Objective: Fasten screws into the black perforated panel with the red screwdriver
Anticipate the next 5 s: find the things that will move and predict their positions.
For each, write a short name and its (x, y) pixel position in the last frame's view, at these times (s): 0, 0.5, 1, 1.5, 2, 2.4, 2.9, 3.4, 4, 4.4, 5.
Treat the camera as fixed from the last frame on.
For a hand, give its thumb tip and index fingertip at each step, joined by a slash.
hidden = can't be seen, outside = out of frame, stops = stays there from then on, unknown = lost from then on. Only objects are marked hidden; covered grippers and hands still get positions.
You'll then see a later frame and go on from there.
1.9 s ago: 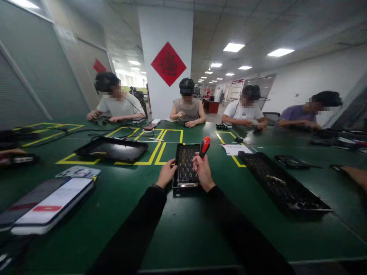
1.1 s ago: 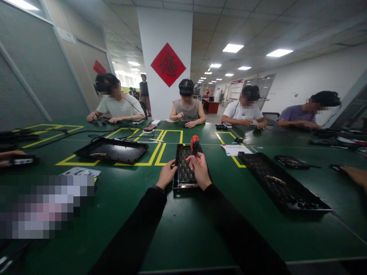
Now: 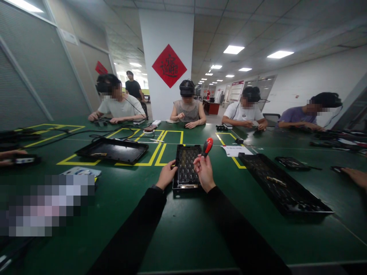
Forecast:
red and black screwdriver: (206, 151) (206, 151) (209, 152) (212, 152) (210, 153) (208, 152) (207, 153) (213, 156) (207, 154) (201, 152) (197, 152)
left hand: (177, 167)/(177, 160) (177, 167)/(177, 160) (194, 177)/(193, 173) (193, 177)/(193, 176) (192, 177)/(194, 177) (192, 177)/(194, 178) (193, 178)/(193, 178) (193, 172)/(193, 175) (192, 168)/(192, 180) (193, 173)/(193, 174) (177, 167)/(176, 160)
right hand: (203, 157)/(200, 157) (205, 156)/(200, 153) (208, 156)/(204, 152) (211, 156)/(206, 152) (208, 158)/(204, 153) (205, 158)/(201, 154) (206, 158)/(202, 155) (212, 158)/(208, 156) (204, 159)/(201, 156) (201, 158)/(198, 157) (198, 159)/(195, 155)

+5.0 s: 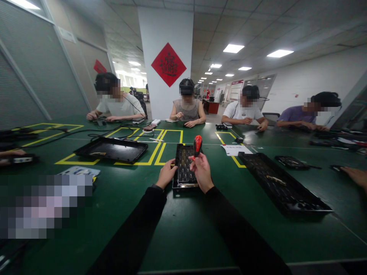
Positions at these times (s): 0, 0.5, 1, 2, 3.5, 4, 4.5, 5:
left hand: (176, 166)/(176, 159) (176, 166)/(176, 159) (176, 166)/(176, 159) (176, 166)/(176, 159) (176, 166)/(176, 159) (176, 166)/(176, 159) (183, 167)/(184, 166) (192, 182)/(193, 178)

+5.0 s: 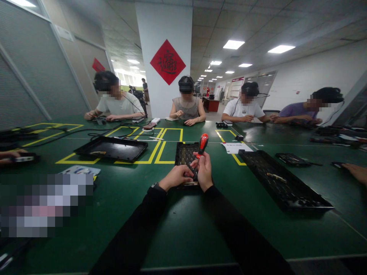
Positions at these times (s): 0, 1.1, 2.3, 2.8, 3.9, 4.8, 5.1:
red and black screwdriver: (201, 150) (213, 156) (215, 157) (215, 156) (218, 158) (208, 153) (213, 153)
left hand: (192, 180)/(193, 176) (192, 180)/(194, 176) (189, 168)/(191, 165) (188, 168)/(193, 163) (191, 171)/(189, 170) (191, 171)/(189, 170) (192, 171)/(191, 167)
right hand: (203, 157)/(200, 152) (206, 158)/(207, 155) (210, 154)/(211, 156) (211, 154)/(211, 156) (214, 155)/(215, 156) (205, 158)/(202, 152) (210, 158)/(206, 154)

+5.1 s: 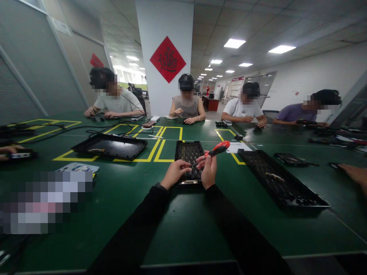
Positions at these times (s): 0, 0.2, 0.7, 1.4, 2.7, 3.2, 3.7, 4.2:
red and black screwdriver: (213, 152) (216, 153) (211, 150) (209, 150) (200, 151) stops
left hand: (192, 169)/(191, 165) (186, 160)/(189, 158) (176, 158)/(177, 155) stops
right hand: (210, 157)/(206, 153) (213, 157)/(209, 154) (208, 156)/(204, 157) (205, 157)/(202, 158) (197, 161)/(199, 155) (198, 162)/(200, 153) (199, 161)/(199, 153) (196, 163)/(200, 153)

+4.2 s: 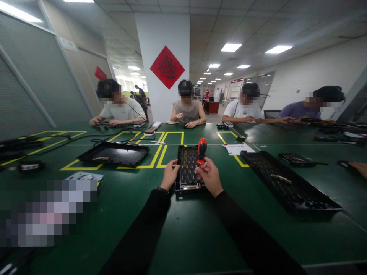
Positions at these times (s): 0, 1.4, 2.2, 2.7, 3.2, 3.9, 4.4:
right hand: (198, 168)/(202, 157) (202, 166)/(199, 164) (199, 167)/(198, 166) (198, 168)/(197, 166) (200, 166)/(198, 164) (200, 166)/(197, 167) (198, 168)/(195, 166)

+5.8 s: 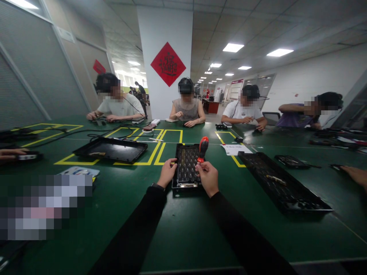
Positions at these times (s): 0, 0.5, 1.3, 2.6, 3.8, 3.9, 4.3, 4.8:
red and black screwdriver: (202, 154) (203, 154) (212, 156) (212, 157) (218, 158) (218, 158) (221, 159) (222, 158)
left hand: (176, 164)/(177, 160) (176, 164)/(177, 160) (176, 164)/(177, 160) (192, 175)/(192, 175) (192, 181)/(193, 180) (193, 180)/(193, 179) (195, 180)/(193, 178) (192, 175)/(191, 175)
right hand: (198, 166)/(198, 165) (198, 165)/(200, 159) (206, 161)/(207, 157) (205, 163)/(206, 160) (212, 161)/(213, 158) (212, 162)/(213, 159) (213, 162)/(214, 158) (214, 161)/(217, 158)

